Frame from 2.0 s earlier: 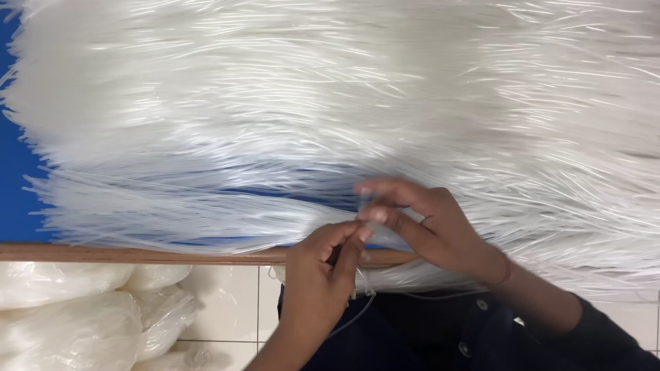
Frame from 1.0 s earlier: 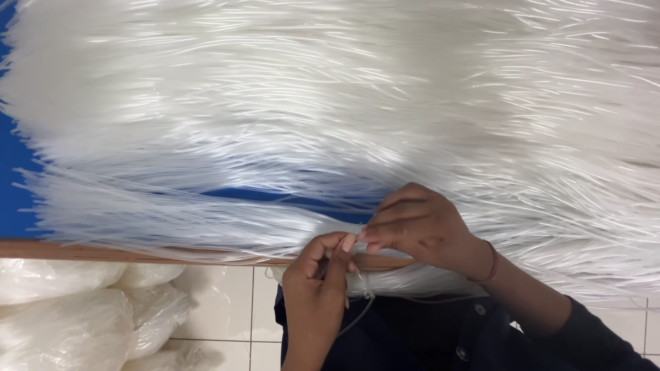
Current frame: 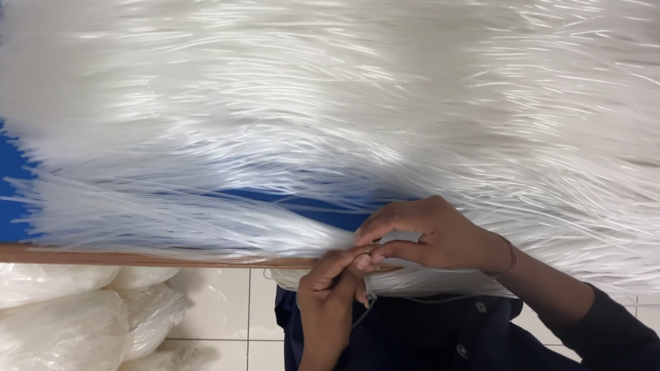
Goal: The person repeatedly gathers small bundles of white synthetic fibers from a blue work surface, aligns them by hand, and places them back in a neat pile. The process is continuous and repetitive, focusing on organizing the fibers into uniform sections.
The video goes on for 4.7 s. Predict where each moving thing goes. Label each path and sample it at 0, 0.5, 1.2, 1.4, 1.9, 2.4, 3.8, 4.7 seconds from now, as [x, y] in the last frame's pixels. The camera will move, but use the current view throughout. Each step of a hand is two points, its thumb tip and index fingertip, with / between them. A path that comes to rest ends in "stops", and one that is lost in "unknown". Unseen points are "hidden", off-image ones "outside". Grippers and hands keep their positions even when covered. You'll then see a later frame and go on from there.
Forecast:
bundle of white fibers: [340, 243] [339, 245] [337, 242] [346, 242] [343, 241] [347, 298] hidden hidden
left hand: [364, 261]/[370, 248] [358, 261]/[358, 251] [361, 255]/[351, 247] [348, 248]/[352, 244] [351, 252]/[357, 252] [369, 302]/[345, 281] [323, 243]/[339, 239] [325, 231]/[340, 221]
right hand: [378, 259]/[363, 245] [369, 259]/[354, 246] [362, 249]/[358, 237] [363, 239]/[359, 234] [366, 237]/[362, 232] [372, 290]/[378, 284] [378, 246]/[377, 238] [371, 265]/[376, 256]

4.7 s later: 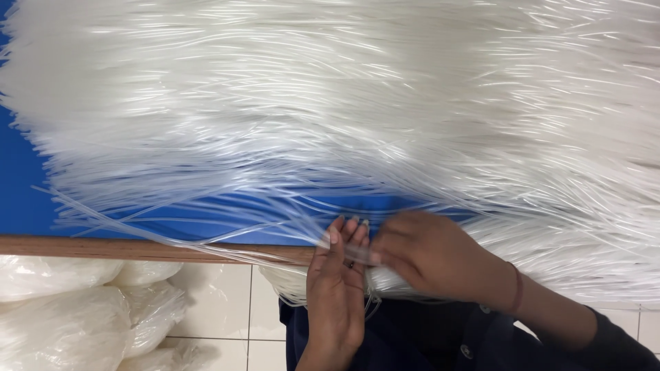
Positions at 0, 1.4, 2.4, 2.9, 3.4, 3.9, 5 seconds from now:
left hand: [329, 230]/[345, 220] [323, 236]/[340, 235] [331, 235]/[347, 230] [335, 236]/[347, 234] [335, 233]/[347, 223] [334, 231]/[347, 225] [327, 236]/[346, 239]
right hand: [376, 264]/[381, 255] [378, 238]/[377, 230] [389, 206]/[395, 182] [386, 224]/[393, 220] [376, 269]/[381, 258] [384, 256]/[387, 254] [397, 207]/[396, 200]

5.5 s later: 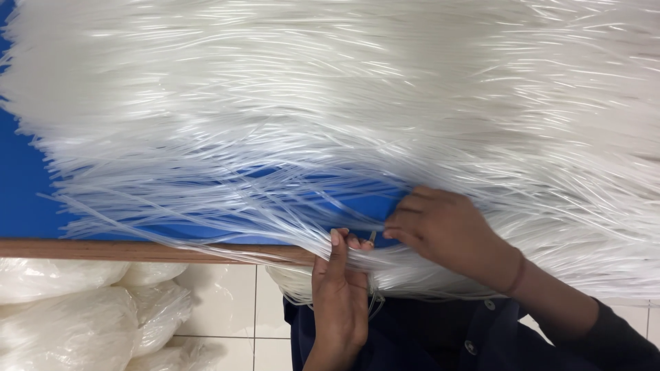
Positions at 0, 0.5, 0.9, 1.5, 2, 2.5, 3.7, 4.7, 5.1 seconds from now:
left hand: [332, 236]/[348, 236] [333, 237]/[347, 224] [332, 237]/[343, 225] [338, 233]/[350, 217] [335, 227]/[350, 216] [333, 229]/[351, 227] [341, 230]/[347, 233] [339, 227]/[348, 218] [336, 231]/[345, 231]
right hand: [387, 236]/[390, 227] [389, 239]/[392, 217] [391, 253]/[395, 249] [390, 216]/[399, 198] [387, 262]/[390, 255] [412, 199]/[408, 189] [390, 208]/[397, 206] [395, 244]/[397, 243] [397, 206]/[396, 201]

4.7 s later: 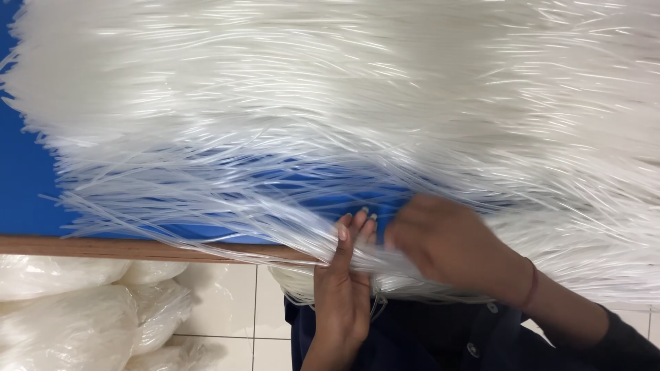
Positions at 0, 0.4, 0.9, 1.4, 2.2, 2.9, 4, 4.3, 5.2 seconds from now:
left hand: [343, 227]/[351, 218] [339, 231]/[348, 231] [337, 231]/[350, 232] [337, 232]/[347, 226] [340, 231]/[348, 233] [339, 228]/[346, 218] [342, 228]/[360, 226] [340, 230]/[349, 234] [345, 229]/[348, 217]
right hand: [398, 245]/[401, 244] [400, 207]/[400, 202] [397, 244]/[390, 239] [389, 250]/[394, 245] [395, 221]/[397, 217] [406, 229]/[405, 228] [400, 196]/[399, 190] [393, 227]/[400, 193] [397, 220]/[404, 217]

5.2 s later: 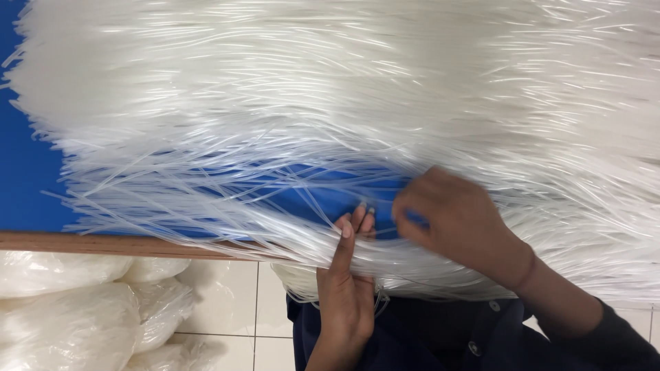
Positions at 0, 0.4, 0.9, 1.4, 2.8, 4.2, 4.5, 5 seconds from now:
bundle of white fibers: [367, 259] [368, 260] [368, 260] [369, 260] [369, 257] [367, 267] [344, 260] [309, 268]
left hand: [346, 227]/[349, 215] [341, 228]/[349, 232] [342, 227]/[349, 229] [347, 229]/[349, 228] [347, 225]/[354, 221] [360, 238]/[361, 254] [386, 242]/[384, 258] outside/[40, 144]
right hand: [398, 218]/[405, 216] [391, 221]/[394, 211] [389, 217]/[391, 183] [392, 225]/[392, 198] [400, 200]/[409, 197] [193, 193]/[304, 154] [214, 278]/[220, 260] [58, 271]/[102, 247]

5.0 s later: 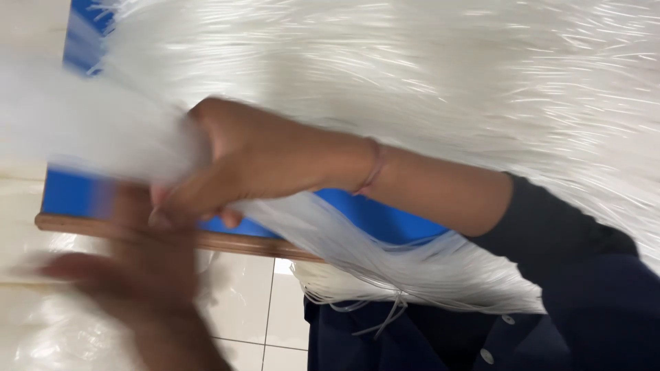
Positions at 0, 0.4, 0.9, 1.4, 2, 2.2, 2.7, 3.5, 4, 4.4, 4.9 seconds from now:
bundle of white fibers: [345, 247] [341, 245] [330, 255] [333, 258] [333, 260] [335, 260] [331, 257] [342, 258] [335, 249] [355, 239] [380, 231]
left hand: [44, 276]/[133, 133] [184, 108]/[174, 137] [298, 158]/[245, 106] [289, 138]/[265, 154] [285, 151]/[267, 160] [290, 171]/[277, 160] [289, 162]/[275, 162] [294, 161]/[270, 143] [108, 165]/[96, 160] unknown
right hand: [158, 226]/[181, 216] [194, 221]/[178, 167] unknown

